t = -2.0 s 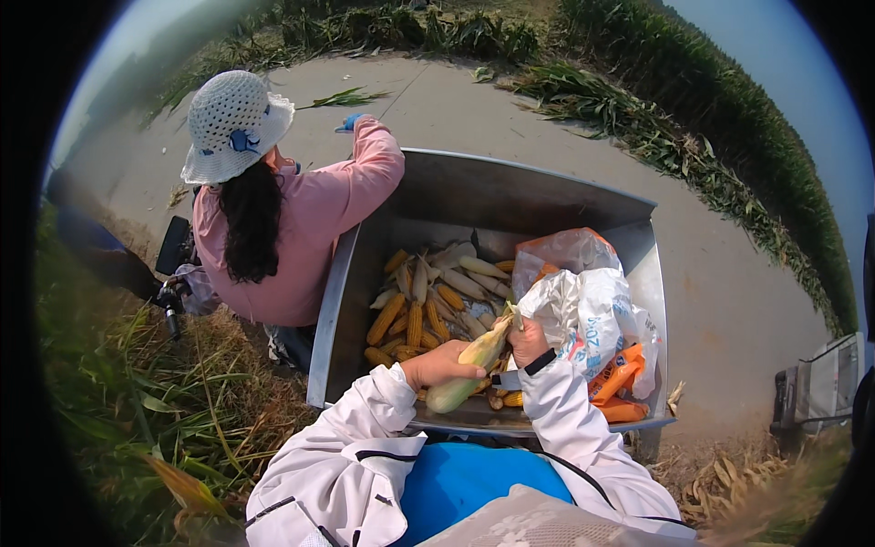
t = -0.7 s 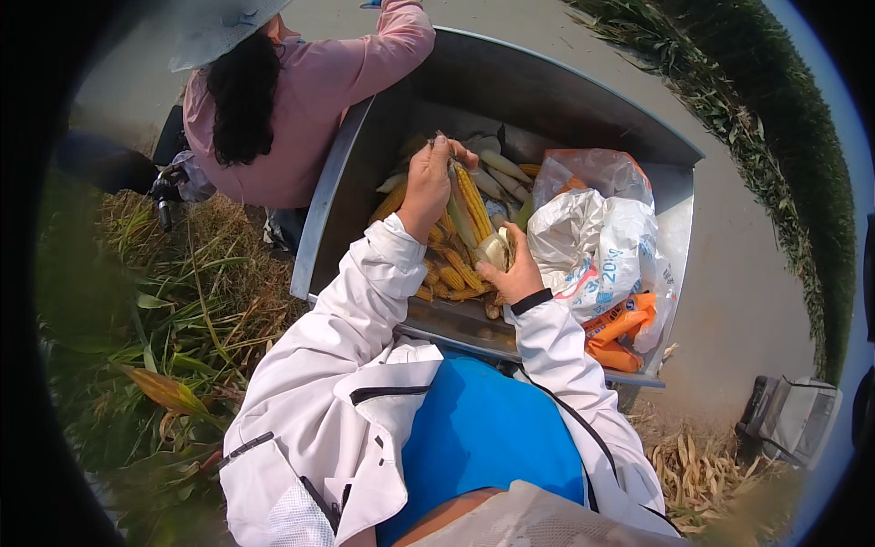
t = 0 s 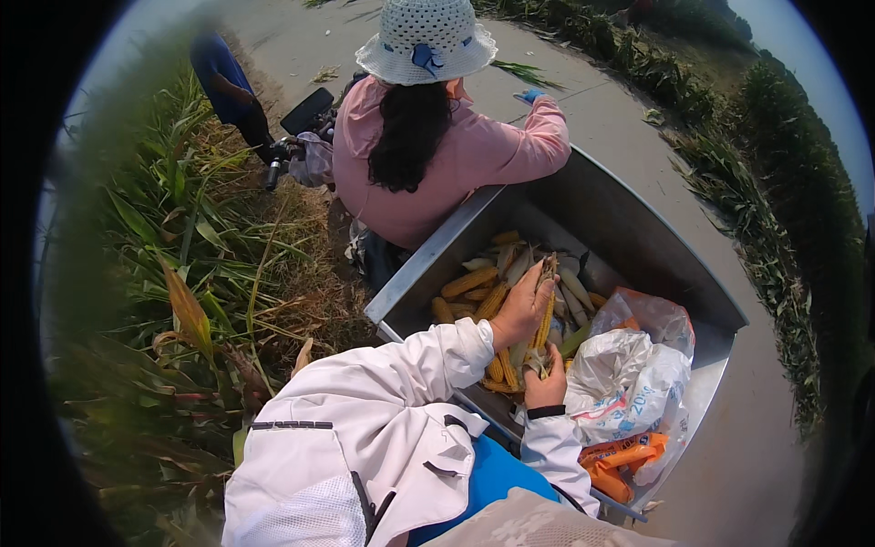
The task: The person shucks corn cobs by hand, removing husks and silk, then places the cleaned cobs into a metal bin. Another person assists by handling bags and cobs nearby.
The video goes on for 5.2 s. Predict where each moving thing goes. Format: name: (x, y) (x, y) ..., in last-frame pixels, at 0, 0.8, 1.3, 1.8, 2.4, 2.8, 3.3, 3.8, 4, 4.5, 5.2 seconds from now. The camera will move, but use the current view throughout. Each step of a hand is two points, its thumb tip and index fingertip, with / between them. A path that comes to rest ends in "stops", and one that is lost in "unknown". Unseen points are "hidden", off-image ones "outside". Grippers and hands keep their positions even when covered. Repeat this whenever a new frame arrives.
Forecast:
large corn cob: (541, 312) (535, 326) (530, 337) (530, 328) (594, 354) (596, 341) (566, 314) (526, 337) (535, 350) (552, 366) (541, 313)
left hand: (550, 282)/(551, 264) (538, 271)/(561, 291) (541, 277)/(550, 304) (511, 272)/(523, 286) (537, 315)/(532, 336) (539, 388)/(541, 372) (554, 342)/(549, 313) (570, 346)/(563, 348) (574, 352)/(566, 363) (577, 366)/(569, 371) (496, 281)/(495, 270)
right hand: (528, 366)/(547, 344) (523, 385)/(537, 351) (522, 388)/(535, 355) (533, 367)/(550, 340) (636, 344)/(611, 332) (570, 355)/(569, 337) (544, 355)/(555, 343) (511, 395)/(516, 390) (528, 413)/(539, 415) (557, 464)/(568, 464) (574, 389)/(581, 371)

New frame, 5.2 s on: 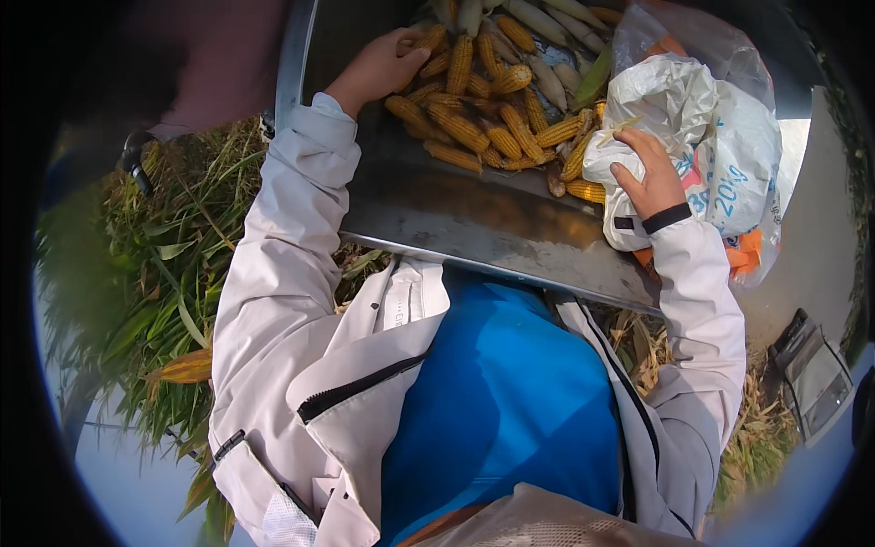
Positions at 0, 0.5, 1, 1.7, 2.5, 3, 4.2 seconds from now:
corn cob with pale husk and silk: (470, 16) (470, 16) (469, 0) (477, 66) (607, 209) (647, 253) (603, 141)
left hand: (429, 53)/(421, 36) (440, 58)/(432, 32) (453, 77)/(448, 43) (497, 77)/(501, 58) (573, 213)/(577, 140) (601, 243)/(642, 126) (480, 25)/(500, 46)
right hand: (623, 168)/(625, 138) (482, 116)/(488, 109) (463, 22)/(489, 16) (531, 73)/(521, 66) (616, 122)/(598, 118) (611, 138)/(605, 112) (553, 186)/(559, 138)

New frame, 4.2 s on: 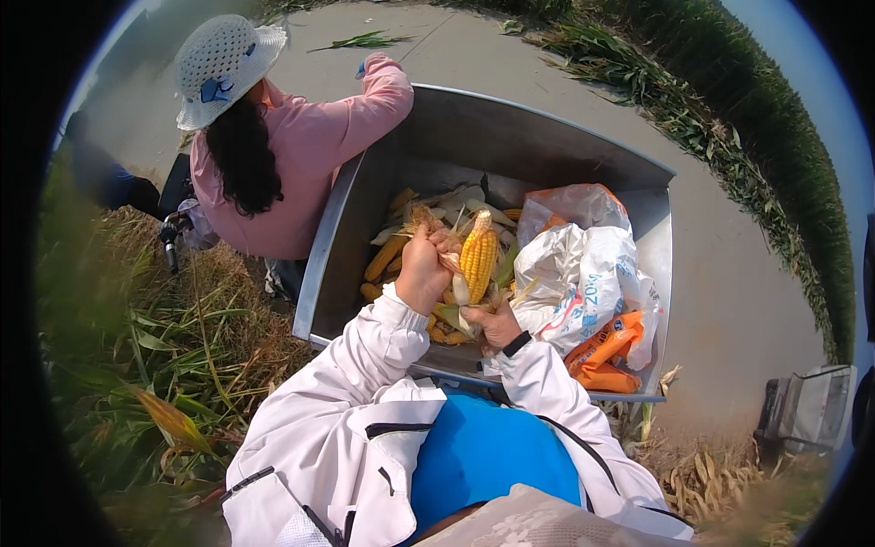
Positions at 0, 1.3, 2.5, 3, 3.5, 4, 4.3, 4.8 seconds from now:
corn cob with pale husk and silk: (477, 260) (451, 296) hidden hidden hidden hidden hidden hidden
slender corn cob with pale husk: hidden hidden (451, 214) (451, 227) (450, 244) (465, 236) (470, 274) (492, 276)
left hand: (428, 222)/(436, 232) (475, 261)/(480, 273) (422, 253)/(418, 239) (422, 251)/(416, 237) (435, 253)/(432, 230) (461, 251)/(452, 242) (461, 255)/(473, 261) (479, 266)/(474, 251)
right hand: (468, 308)/(470, 285) (467, 344)/(474, 327) (458, 238)/(450, 222) (419, 230)/(418, 219) (450, 249)/(458, 244) (487, 223)/(475, 222) (496, 233)/(477, 232) (523, 246)/(498, 249)

